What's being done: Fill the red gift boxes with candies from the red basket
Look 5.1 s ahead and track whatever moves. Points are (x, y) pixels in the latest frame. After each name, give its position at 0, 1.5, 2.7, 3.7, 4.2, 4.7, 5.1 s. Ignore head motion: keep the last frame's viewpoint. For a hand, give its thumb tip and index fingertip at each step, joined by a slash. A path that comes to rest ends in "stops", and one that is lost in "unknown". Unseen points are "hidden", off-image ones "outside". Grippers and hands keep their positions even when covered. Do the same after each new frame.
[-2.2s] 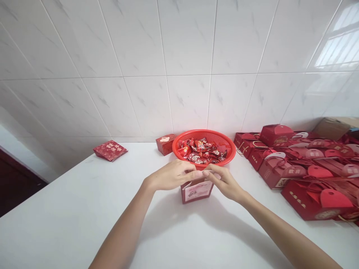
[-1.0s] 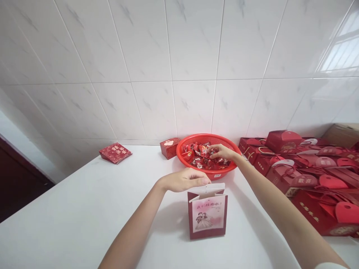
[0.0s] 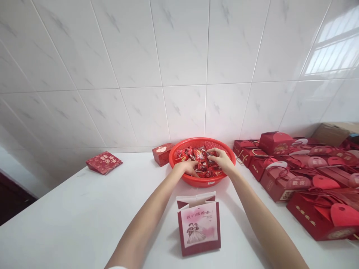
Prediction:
left hand: (199, 181)/(199, 165) (200, 173)/(203, 169) (200, 169)/(200, 171) (199, 180)/(203, 173) (199, 182)/(200, 181) (198, 182)/(203, 181) (202, 175)/(204, 168)

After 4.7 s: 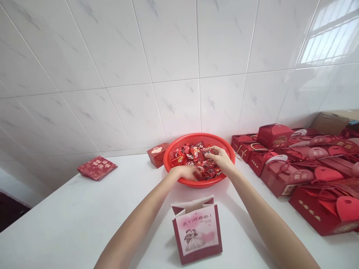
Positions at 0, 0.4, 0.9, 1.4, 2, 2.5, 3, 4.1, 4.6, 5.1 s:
handful of red wrapped candies: (205, 153) (205, 152) (206, 152) (206, 152) (206, 152) (208, 154) (210, 153) (209, 154) (211, 155) (212, 154)
left hand: (196, 182)/(201, 180) (200, 175)/(202, 167) (195, 169)/(200, 160) (197, 170)/(201, 170) (195, 154)/(198, 152) (196, 155)/(199, 153) (199, 172)/(202, 171) (202, 163)/(198, 158) (199, 170)/(201, 166) unknown

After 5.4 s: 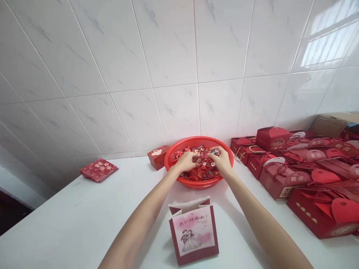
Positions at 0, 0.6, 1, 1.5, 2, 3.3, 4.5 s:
red gift box with pink wedding picture: (194, 232) (194, 232) (194, 232) (194, 232) (194, 232) (196, 220) (200, 227)
handful of red wrapped candies: (213, 154) (206, 157) (208, 158) (210, 154) (204, 148) (202, 187) (202, 190)
orange-red wrapped candy: hidden hidden hidden hidden (180, 150) (173, 196) (180, 200)
left hand: (198, 165)/(198, 164) (196, 162)/(200, 159) (197, 170)/(200, 162) (197, 180)/(194, 177) (185, 152)/(186, 152) (180, 198)/(186, 203) (188, 208)/(184, 218)
right hand: (208, 153)/(210, 151) (199, 157)/(203, 160) (203, 157)/(209, 161) (204, 150)/(208, 153) (203, 145)/(205, 149) (199, 195)/(194, 197) (203, 192)/(204, 192)

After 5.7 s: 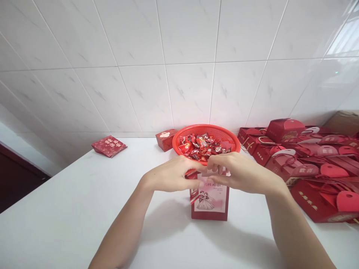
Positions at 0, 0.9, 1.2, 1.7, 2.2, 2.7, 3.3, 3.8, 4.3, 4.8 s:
handful of red wrapped candies: (217, 170) (220, 162) (219, 170) (218, 172) (220, 166) hidden hidden hidden hidden hidden
orange-red wrapped candy: (192, 174) (191, 164) (191, 169) (192, 170) (190, 172) (192, 171) (196, 166) (204, 158) (209, 159) (209, 160)
left hand: (205, 182)/(207, 182) (202, 170)/(198, 172) (199, 179)/(200, 181) (197, 177)/(190, 174) (200, 179)/(203, 185) (198, 180)/(208, 174) (200, 179)/(200, 172) (210, 162)/(199, 174) (208, 162)/(209, 158) (210, 167)/(211, 162)
right hand: (210, 176)/(215, 177) (222, 165)/(214, 166) (221, 172)/(215, 174) (219, 172)/(216, 175) (221, 169)/(217, 169) (215, 171)/(208, 170) (209, 163)/(205, 171) (210, 156)/(212, 161) (215, 161)/(210, 156) (216, 160)/(210, 159)

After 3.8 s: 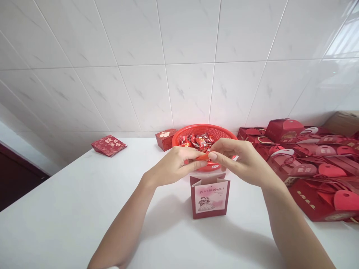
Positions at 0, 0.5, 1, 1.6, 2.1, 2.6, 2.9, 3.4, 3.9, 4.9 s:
red gift box with pink wedding picture: (210, 196) (210, 196) (210, 196) (210, 196) (210, 194) (204, 183) (205, 181) (200, 182) stops
orange-red wrapped candy: (204, 157) (208, 158) (208, 160) (213, 167) hidden hidden hidden hidden hidden hidden
left hand: (209, 161)/(199, 173) (207, 162)/(209, 158) (209, 166)/(210, 162) (197, 168)/(200, 175) (207, 176)/(205, 181) (198, 167)/(204, 175) (201, 169)/(207, 161) (190, 163)/(189, 167) (186, 168)/(187, 171) (192, 174)/(187, 174)
right hand: (209, 155)/(211, 160) (214, 160)/(210, 155) (215, 159)/(209, 159) (221, 167)/(212, 169) (214, 170)/(215, 179) (214, 170)/(212, 165) (218, 163)/(216, 166) (210, 163)/(219, 170) (213, 164)/(218, 169) (214, 166)/(218, 169)

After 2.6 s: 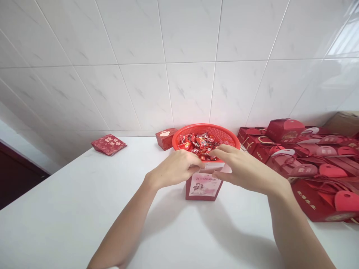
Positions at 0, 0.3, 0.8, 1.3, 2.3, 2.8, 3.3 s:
left hand: (198, 166)/(205, 175) (202, 168)/(208, 161) (190, 163)/(189, 167) (187, 168)/(188, 171) (193, 173)/(188, 174) (194, 170)/(194, 167) (195, 171)/(197, 171)
right hand: (214, 170)/(213, 165) (218, 162)/(217, 166) (211, 162)/(220, 170) (213, 163)/(219, 169) (215, 166)/(218, 169) (210, 171)/(219, 173) (210, 170)/(219, 171)

